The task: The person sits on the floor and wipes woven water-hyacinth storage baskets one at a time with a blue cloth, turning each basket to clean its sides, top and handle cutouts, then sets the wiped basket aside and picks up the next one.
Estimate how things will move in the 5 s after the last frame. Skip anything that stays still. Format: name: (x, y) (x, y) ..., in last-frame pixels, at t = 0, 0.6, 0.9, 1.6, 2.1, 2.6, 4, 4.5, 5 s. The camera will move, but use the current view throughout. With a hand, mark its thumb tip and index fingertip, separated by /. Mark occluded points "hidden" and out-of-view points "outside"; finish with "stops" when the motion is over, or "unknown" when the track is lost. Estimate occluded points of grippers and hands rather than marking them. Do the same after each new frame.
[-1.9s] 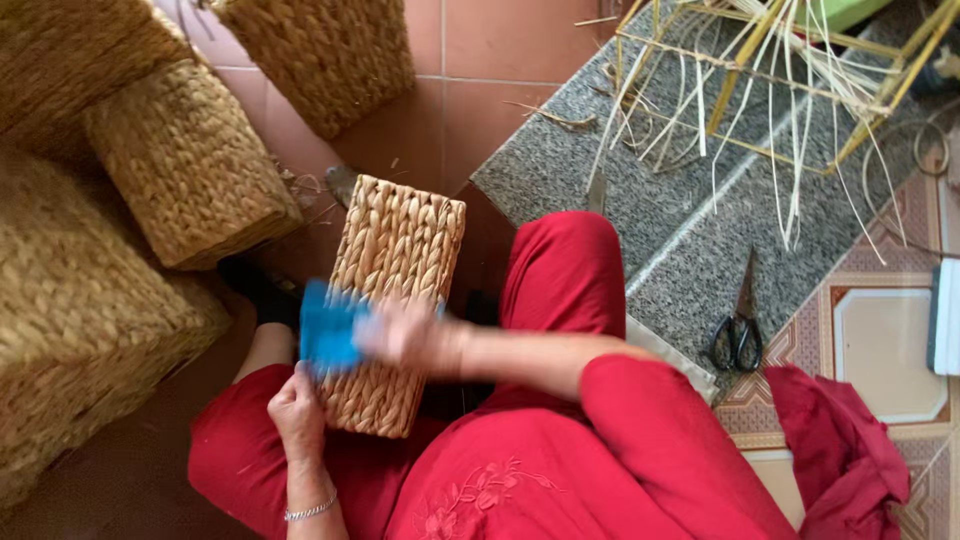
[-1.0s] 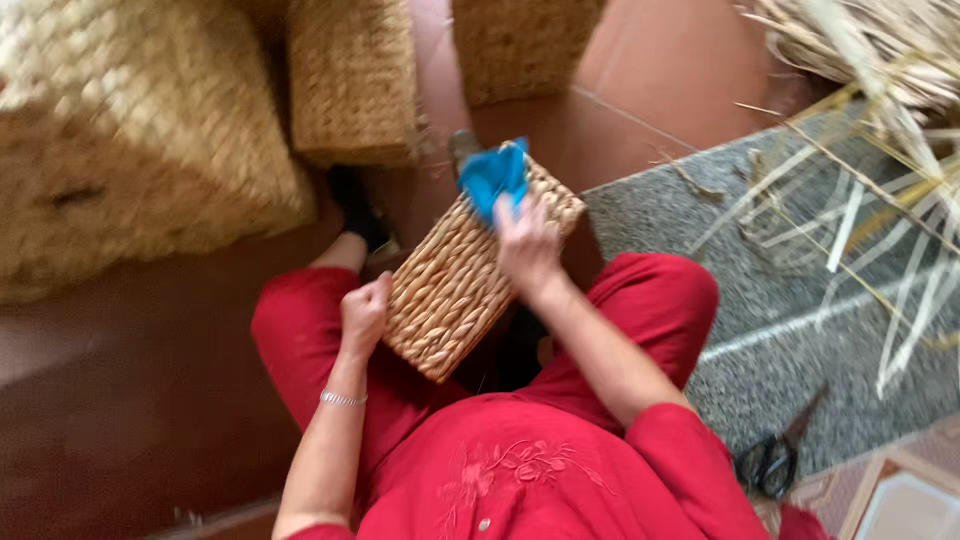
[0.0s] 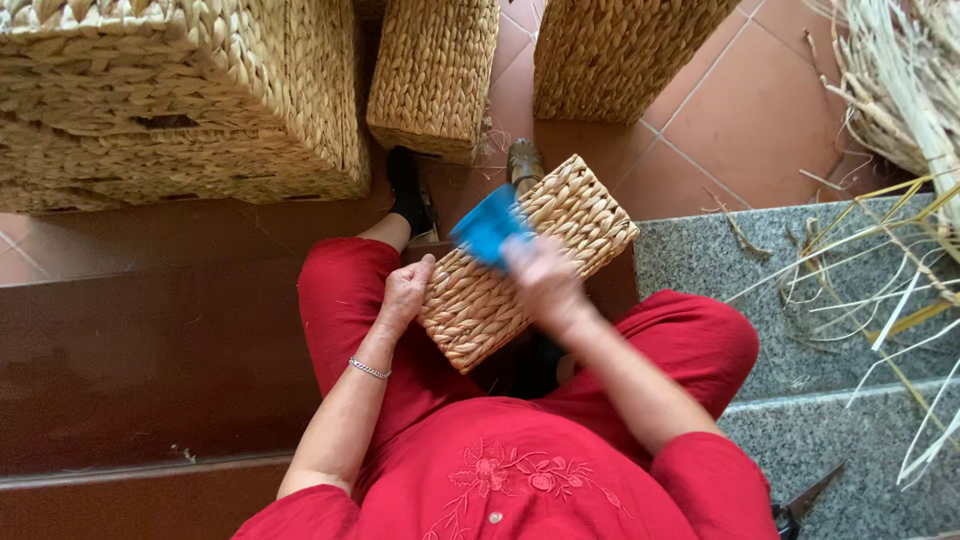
blue cloth: (492, 228) (643, 195) (700, 203) (561, 187) (461, 285) (447, 300) (683, 160) (718, 144) (703, 153)
small woven basket with handle cutouts: (525, 264) (534, 273) (568, 241) (531, 265) (554, 256) (541, 250) (524, 248) outside hidden
left hand: (429, 260)/(438, 279) (490, 248)/(483, 261) (490, 244)/(490, 257) (478, 250)/(474, 269) (461, 265)/(468, 267) (440, 251)/(451, 264) (469, 229)/(482, 248) (143, 3)/outside unknown
right hand: (531, 268)/(515, 249) (646, 199)/(645, 186) (698, 222)/(702, 210) (576, 220)/(587, 199) (512, 330)/(491, 308) (497, 345)/(477, 323) (680, 157)/(694, 146) (717, 141)/(723, 133) (701, 156)/(713, 146)

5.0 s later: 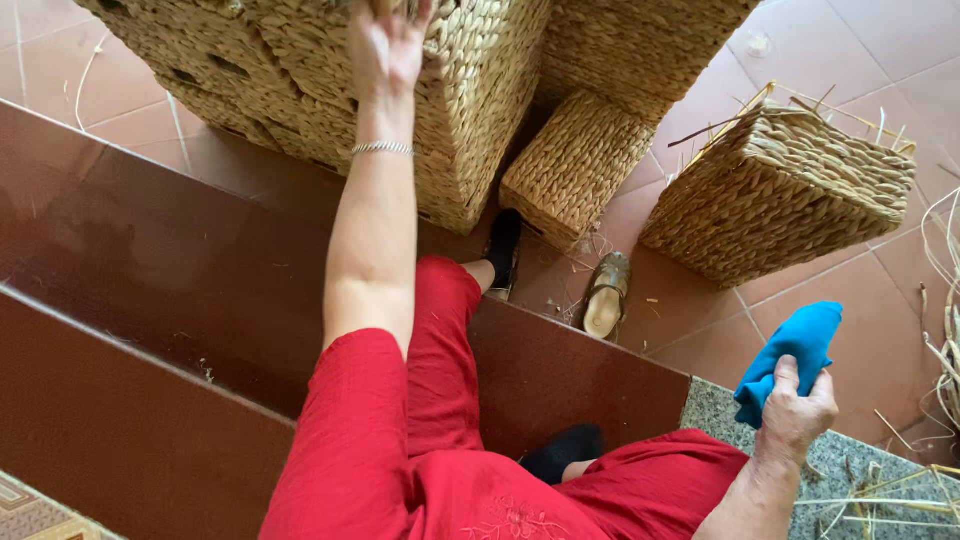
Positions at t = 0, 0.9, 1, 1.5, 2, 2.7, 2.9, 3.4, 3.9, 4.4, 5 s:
blue cloth: (789, 357) (764, 361) (764, 367) (744, 392) (734, 403) (745, 379) (763, 370) (649, 324) (529, 380) (545, 350) (572, 327)
small woven basket with handle cutouts: (576, 166) (576, 166) (576, 166) (576, 166) (564, 188) (584, 202) (594, 259) (609, 342) (624, 352) (617, 356) (614, 358)
right hand: (786, 359)/(802, 356) (760, 364)/(776, 366) (759, 371)/(774, 373) (742, 408)/(754, 405) (730, 422)/(749, 408) (740, 389)/(754, 388) (758, 381)/(772, 375) (644, 369)/(654, 351) (563, 417)/(561, 400) (576, 390)/(576, 377) (600, 374)/(597, 354)

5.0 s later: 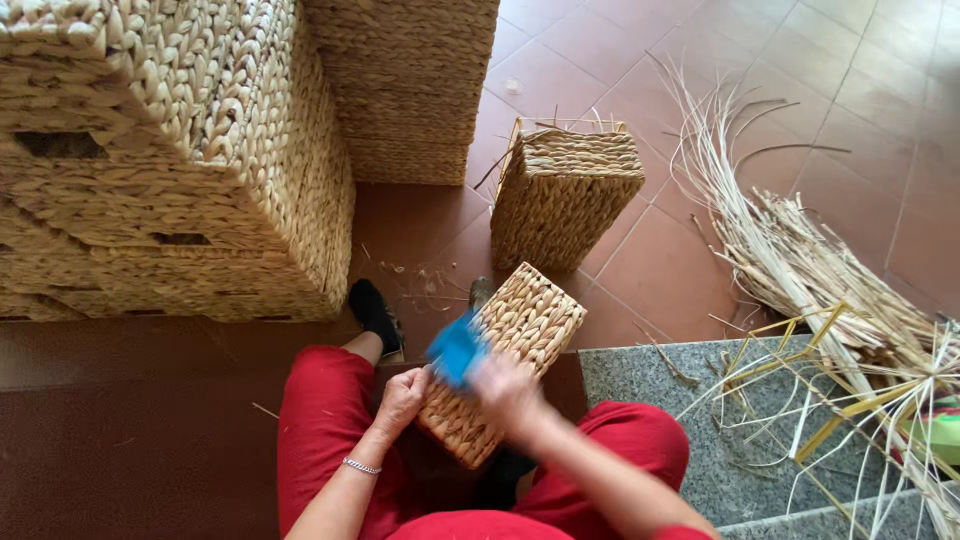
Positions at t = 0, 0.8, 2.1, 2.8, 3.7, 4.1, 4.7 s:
blue cloth: (456, 351) (429, 383) (424, 399) (444, 366) (560, 287) (455, 356) (601, 296)
left hand: (431, 369)/(430, 390) (416, 368)/(419, 384) (400, 378)/(407, 394) (397, 373)/(401, 396) (404, 366)/(412, 385) (408, 368)/(416, 374) (450, 335)/(446, 352)
right hand: (495, 379)/(484, 364) (478, 404)/(463, 390) (467, 425)/(461, 413) (484, 398)/(477, 394) (544, 318)/(549, 310) (496, 384)/(484, 375) (603, 297)/(606, 288)

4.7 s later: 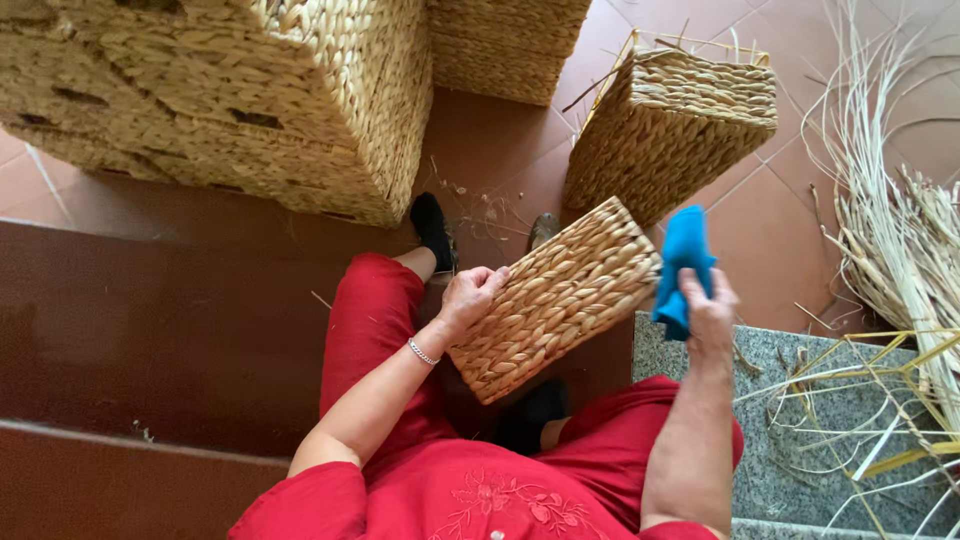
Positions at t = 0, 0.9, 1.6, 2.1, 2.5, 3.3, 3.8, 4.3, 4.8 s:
blue cloth: (684, 267) (546, 252) (594, 211) (582, 221) (445, 371) (572, 254) (487, 328) (475, 357) (618, 273)
small woven basket with handle cutouts: (552, 300) (527, 304) (534, 308) (526, 321) (539, 307) (521, 327) (541, 316) (549, 310) (521, 335)
left hand: (506, 272)/(499, 288) (488, 264)/(496, 282) (476, 282)/(487, 283) (464, 291)/(476, 296) (455, 293)/(466, 301) (462, 297)/(470, 313) (455, 300)/(466, 305) (462, 292)/(471, 299) (466, 309)/(471, 316)
right hand: (686, 268)/(693, 259) (566, 289)/(568, 269) (591, 249)/(599, 238) (581, 265)/(586, 249) (481, 409)/(472, 386) (582, 300)/(583, 288) (525, 370)/(523, 355) (517, 395)/(510, 370) (625, 286)/(621, 278)

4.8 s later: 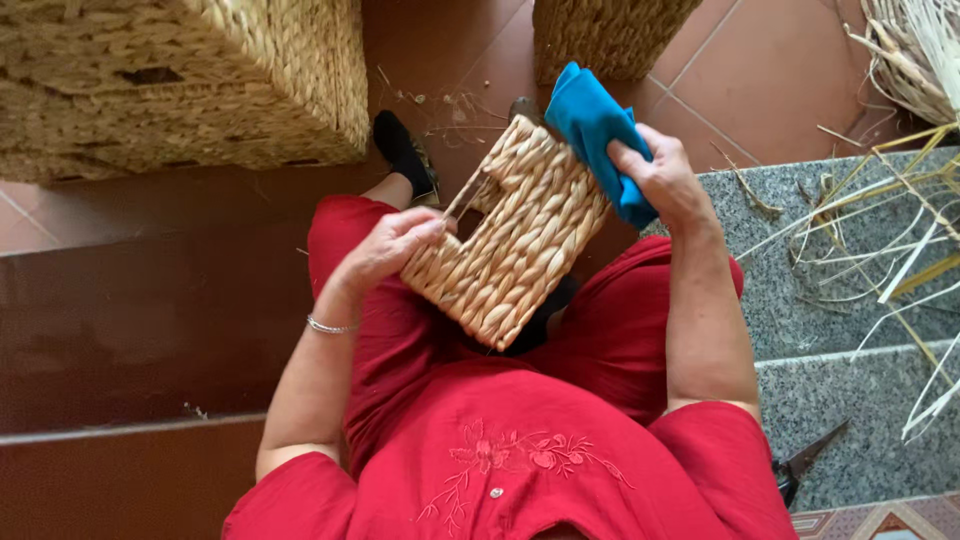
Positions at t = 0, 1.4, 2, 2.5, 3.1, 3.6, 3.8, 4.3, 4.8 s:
blue cloth: (598, 135) (467, 250) (478, 217) (591, 84) (618, 122) (595, 150) (581, 161) (644, 123) (545, 189)
small woven basket with handle cutouts: (507, 233) (538, 217) (552, 181) (541, 191) (513, 240) (502, 251) (525, 239) (540, 228) (551, 226)
left hand: (441, 220)/(451, 227) (460, 219)/(465, 239) (462, 187)/(460, 207) (465, 177)/(470, 192) (427, 238)/(435, 245) (423, 245)/(434, 255) (439, 243)/(444, 259) (454, 233)/(466, 246) (454, 234)/(463, 251)
right hand: (608, 148)/(604, 141) (514, 274)/(504, 254) (483, 230)/(485, 219) (582, 141)/(594, 137) (604, 168)/(620, 140) (599, 199)/(602, 191) (572, 217)/(578, 193) (623, 164)/(637, 148) (580, 226)/(572, 217)

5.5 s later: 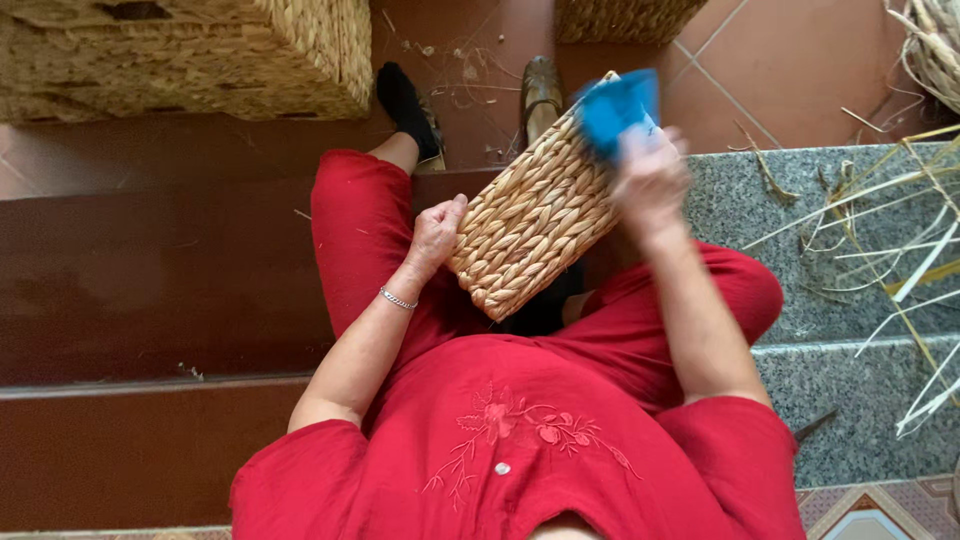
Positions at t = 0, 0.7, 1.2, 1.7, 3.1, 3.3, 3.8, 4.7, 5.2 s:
blue cloth: (617, 112) (661, 102) (717, 125) (549, 205) (491, 209) (609, 49) (505, 184) (672, 14) (619, 47)
small woven basket with handle cutouts: (543, 202) (548, 204) (551, 204) (561, 157) (581, 149) (561, 178) (580, 148) (568, 163) (563, 168)
left hand: (461, 196)/(469, 217) (463, 199)/(471, 216) (507, 165)/(504, 185) (452, 178)/(488, 179) (491, 168)/(502, 157) (489, 160)/(507, 159) (487, 157)/(497, 169) stops
right hand: (622, 162)/(623, 148) (650, 148)/(661, 133) (714, 133)/(713, 123) (554, 255)/(567, 218) (534, 246)/(525, 221) (627, 110)/(626, 89) (553, 220)/(542, 203) (653, 62)/(665, 48) (634, 105)/(632, 87)

